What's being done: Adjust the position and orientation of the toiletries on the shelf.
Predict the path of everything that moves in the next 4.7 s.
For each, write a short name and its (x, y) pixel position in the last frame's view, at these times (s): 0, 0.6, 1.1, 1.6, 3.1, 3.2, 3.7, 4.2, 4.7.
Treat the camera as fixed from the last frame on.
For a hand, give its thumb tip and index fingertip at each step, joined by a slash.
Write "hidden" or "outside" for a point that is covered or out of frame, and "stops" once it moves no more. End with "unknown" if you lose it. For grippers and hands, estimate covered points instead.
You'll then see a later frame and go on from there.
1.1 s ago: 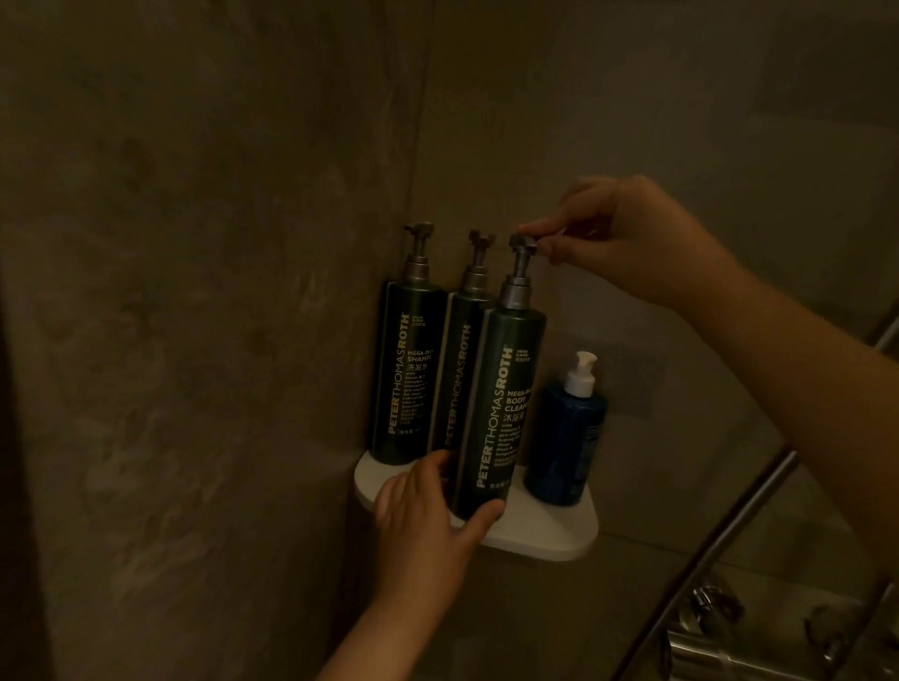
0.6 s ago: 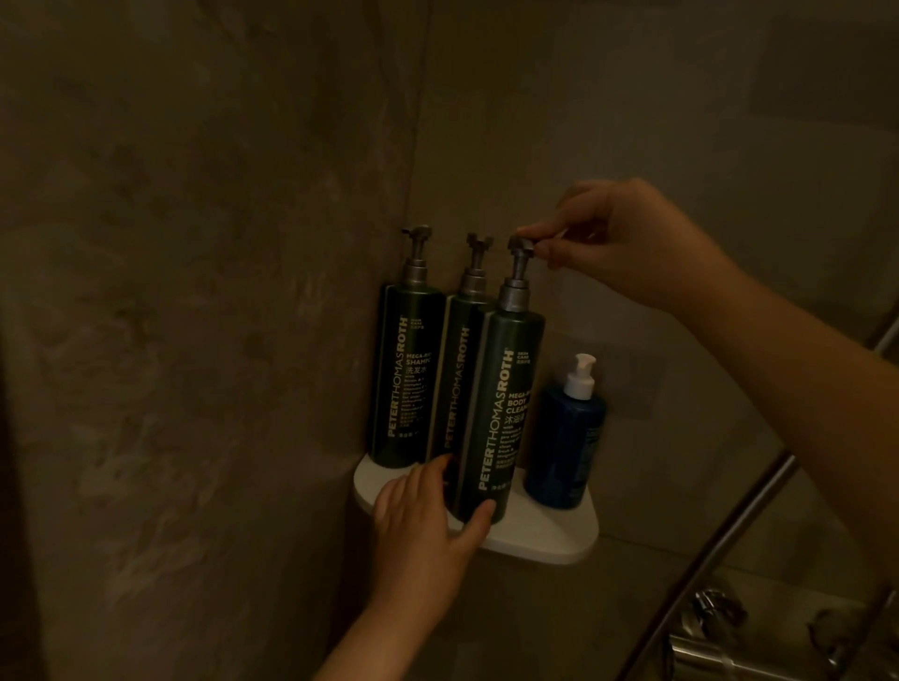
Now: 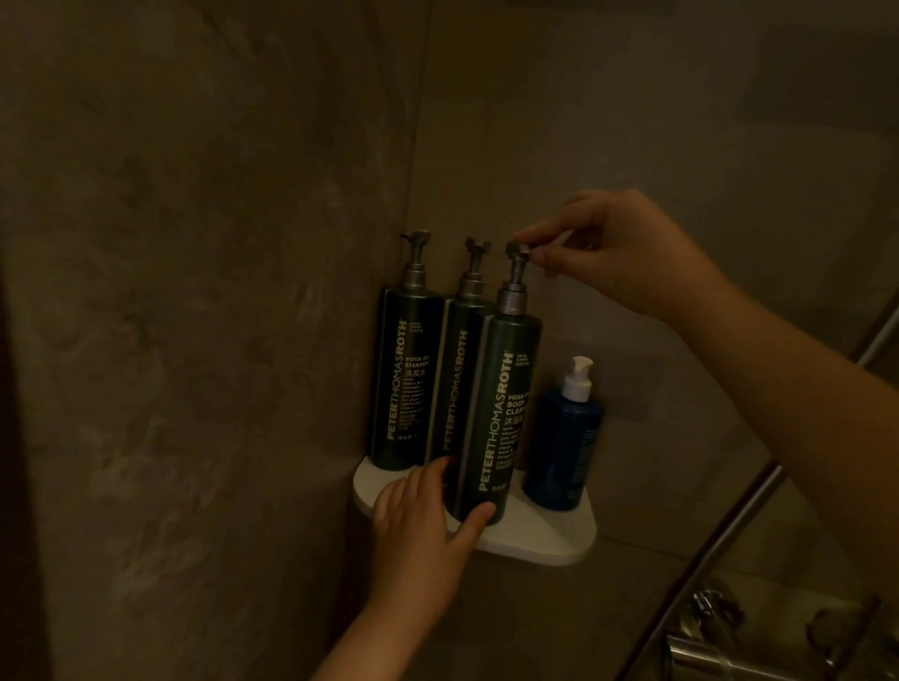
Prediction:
dark green body cleanser pump bottle: (497, 407) (497, 407) (510, 405) (516, 395) (518, 386) stops
small blue bottle with white pump: (563, 448) (563, 448) (563, 448) (563, 448) (606, 454) (610, 458) (609, 471) (600, 469) (589, 472)
left hand: (487, 499)/(448, 444) (486, 497)/(450, 446) (483, 499)/(462, 446) (482, 499)/(473, 459) (546, 514)/(523, 467) (550, 516)/(523, 467) (576, 507)/(531, 440) (582, 506)/(529, 446) (587, 510)/(525, 462)
right hand: (532, 253)/(514, 235) (501, 373)/(524, 318) (494, 393)/(533, 318) (511, 394)/(539, 317) (595, 380)/(573, 363) (593, 381)/(571, 365) (587, 384)/(573, 369) (592, 387)/(572, 356) (585, 387)/(556, 360)

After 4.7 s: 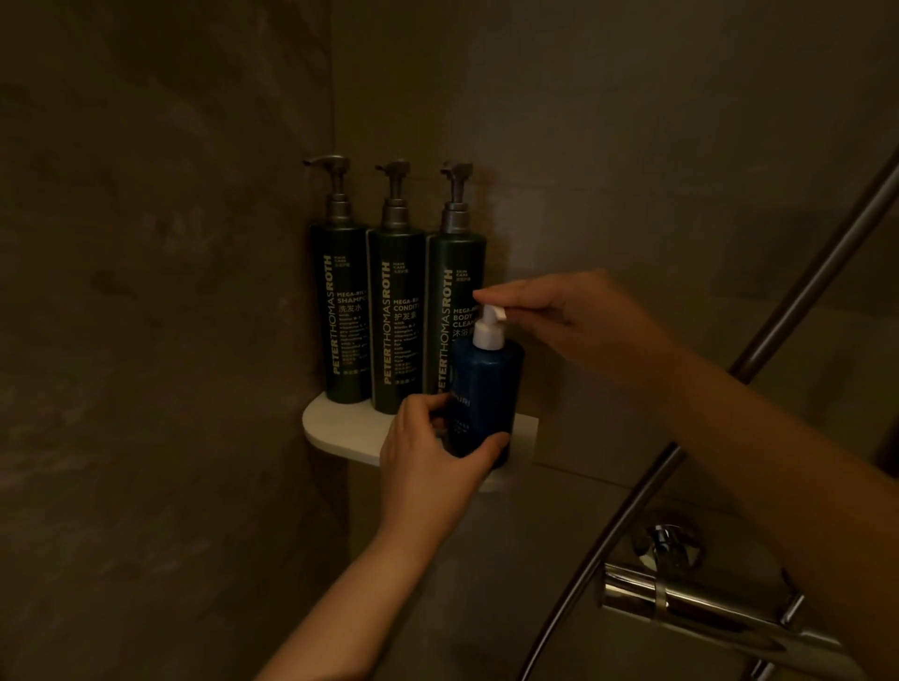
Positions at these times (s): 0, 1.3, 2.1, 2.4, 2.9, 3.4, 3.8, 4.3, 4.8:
small blue bottle with white pump: (482, 399) (482, 402) (503, 399) (512, 391) (509, 381) stops
left hand: (507, 439)/(453, 393) (503, 441)/(446, 390) (490, 460)/(477, 396) (500, 452)/(489, 387) (497, 449)/(484, 387) (453, 484)/(441, 446) (441, 509)/(441, 453) (432, 524)/(441, 444) (436, 530)/(443, 450)
right hand: (504, 315)/(475, 287) (502, 311)/(483, 296) (501, 422)/(530, 345) (505, 411)/(540, 336) (501, 398)/(532, 327) (502, 448)/(522, 399) (484, 512)/(479, 480) (480, 532)/(473, 482) (480, 575)/(479, 466)

